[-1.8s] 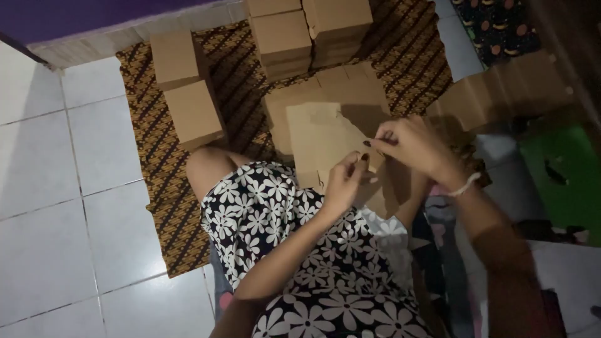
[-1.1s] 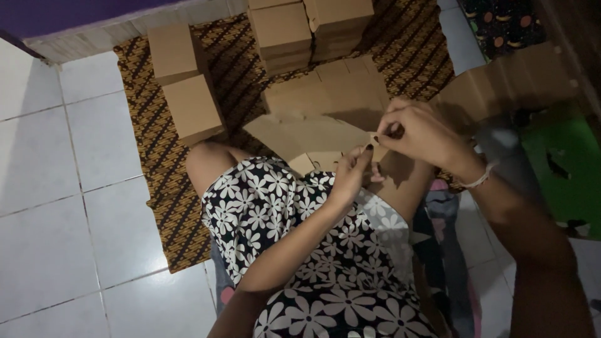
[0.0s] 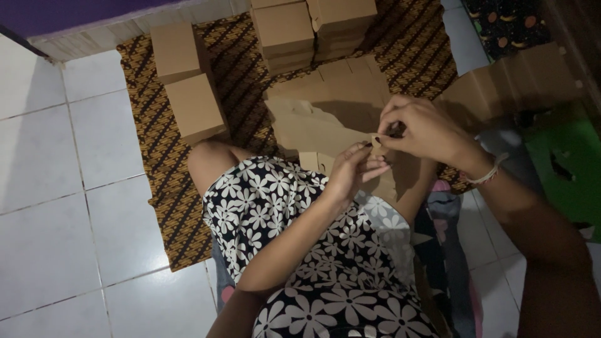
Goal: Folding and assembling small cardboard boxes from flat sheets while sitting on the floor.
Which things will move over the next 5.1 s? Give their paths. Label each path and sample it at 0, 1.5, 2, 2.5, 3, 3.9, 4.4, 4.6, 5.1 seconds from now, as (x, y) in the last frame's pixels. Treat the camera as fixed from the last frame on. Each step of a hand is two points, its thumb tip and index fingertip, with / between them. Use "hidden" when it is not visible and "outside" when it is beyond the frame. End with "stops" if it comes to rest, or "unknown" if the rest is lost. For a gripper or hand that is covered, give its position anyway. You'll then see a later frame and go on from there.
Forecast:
brown die-cut cardboard box blank: (329, 146) (328, 136) (329, 126) (329, 128) (323, 125) (328, 108) (315, 95) (299, 81) (310, 83)
left hand: (367, 146)/(370, 154) (365, 140)/(369, 145) (362, 136)/(364, 138) (359, 130)/(361, 133) (350, 132)/(354, 130) (322, 113)/(322, 107) (249, 111)/(264, 101) (219, 101)/(234, 95) (282, 111)/(277, 104)
right hand: (386, 140)/(385, 137) (382, 136)/(383, 135) (378, 135)/(383, 131) (373, 124)/(377, 124) (365, 129)/(375, 129) (372, 139)/(367, 111) (370, 103)/(395, 45) (362, 87)/(362, 99) (376, 64)/(390, 74)

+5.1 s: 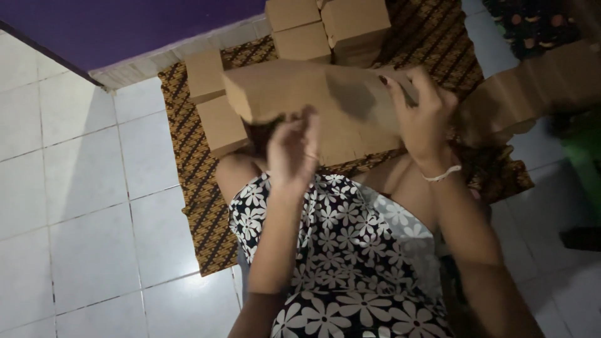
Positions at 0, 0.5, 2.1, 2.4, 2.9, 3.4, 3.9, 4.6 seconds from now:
brown die-cut cardboard box blank: (324, 96) (329, 106) (308, 131) stops
left hand: (300, 123)/(295, 116) (313, 112)/(321, 104) (336, 142)/(342, 118) (349, 146)/(347, 120) (347, 136)/(343, 122) (346, 133)/(342, 122) (350, 138)/(342, 124) (343, 134)/(346, 125)
right hand: (386, 75)/(400, 83) (369, 95)/(378, 104) (361, 99)/(363, 101) (357, 104)/(359, 108) (356, 104)/(357, 108) (352, 109)/(357, 112) (348, 114)/(355, 115) (351, 117)/(354, 120)

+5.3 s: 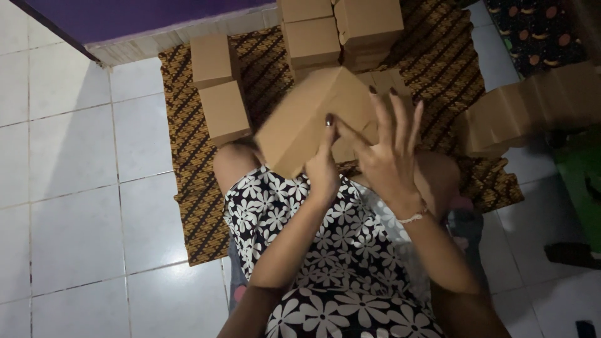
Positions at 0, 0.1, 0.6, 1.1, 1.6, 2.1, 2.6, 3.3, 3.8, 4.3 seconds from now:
brown die-cut cardboard box blank: (324, 120) (333, 117) (340, 118) (364, 120) (368, 125) (378, 147) (373, 126) (366, 143) (380, 151) (392, 122)
left hand: (334, 128)/(328, 122) (323, 125)/(320, 121) (286, 114)/(289, 115) (295, 115)/(293, 118) (341, 125)/(352, 109) (379, 128)/(363, 123) (416, 144)/(400, 140) (414, 140)/(414, 134) (421, 143)/(419, 133) (426, 186)/(416, 155)
right hand: (368, 121)/(368, 110) (375, 120)/(378, 109) (411, 119)/(417, 115) (397, 128)/(397, 126) (420, 109)/(417, 118) (417, 137)/(417, 127) (410, 146)/(425, 126) (419, 152)/(429, 142) (431, 145)/(429, 133) (454, 117)/(457, 107)

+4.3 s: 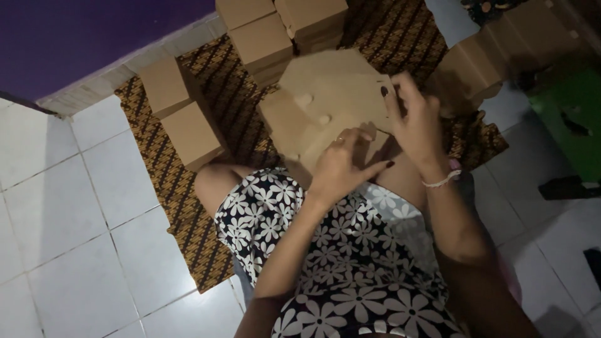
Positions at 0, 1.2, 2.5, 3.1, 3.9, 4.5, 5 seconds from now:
brown die-cut cardboard box blank: (333, 113) (322, 135) (327, 132) (328, 133) (324, 132) (317, 128) (319, 130)
left hand: (383, 166)/(367, 138) (346, 138)/(349, 134) (346, 135)/(345, 126) (349, 136)/(343, 126) (337, 130)/(336, 124) (329, 131)/(329, 123) (326, 130)/(326, 124)
right hand: (387, 94)/(387, 83) (349, 127)/(351, 126) (344, 115)/(348, 105) (350, 115)/(356, 115) (347, 121)/(356, 118) (343, 116)/(352, 121) (339, 118)/(335, 114)

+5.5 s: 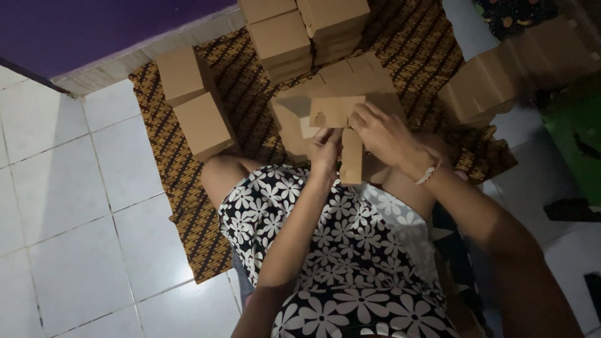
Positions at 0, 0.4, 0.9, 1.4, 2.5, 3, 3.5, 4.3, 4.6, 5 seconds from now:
brown die-cut cardboard box blank: (332, 130) (331, 131) (330, 134) (330, 138) (346, 143) (353, 141) (356, 138) (346, 140) stops
left hand: (341, 126)/(343, 128) (341, 133)/(339, 126) (346, 132)/(339, 142) (351, 131)/(340, 151) (372, 158)/(364, 140) (325, 115)/(350, 130) (327, 128)/(329, 130) (348, 136)/(348, 127) (344, 133)/(339, 124) (345, 134)/(340, 124)
right hand: (352, 123)/(358, 119) (350, 128)/(361, 127) (360, 142)/(351, 133) (369, 152)/(354, 141) (366, 139)/(361, 127) (374, 124)/(368, 118) (374, 124)/(369, 120) (371, 119)/(370, 118) (368, 120)/(370, 120) (366, 121)/(369, 123)

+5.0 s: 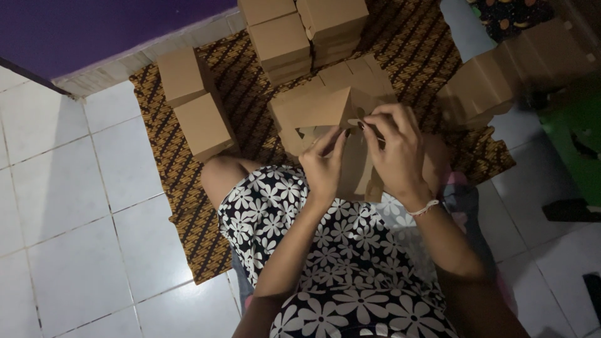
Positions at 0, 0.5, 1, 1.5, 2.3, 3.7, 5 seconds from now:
brown die-cut cardboard box blank: (346, 141) (346, 142) (343, 142) (340, 143) (334, 140) (334, 126) (323, 158)
left hand: (344, 134)/(339, 124) (345, 135)/(338, 123) (345, 135)/(338, 123) (345, 135)/(336, 124) (340, 136)/(332, 121) (372, 161)/(376, 165) (329, 122)/(327, 129)
right hand: (365, 121)/(367, 123) (366, 120)/(366, 122) (361, 124)/(361, 123) (355, 123)/(355, 125) (348, 123)/(350, 126) (370, 122)/(420, 75) (376, 139)/(360, 141)

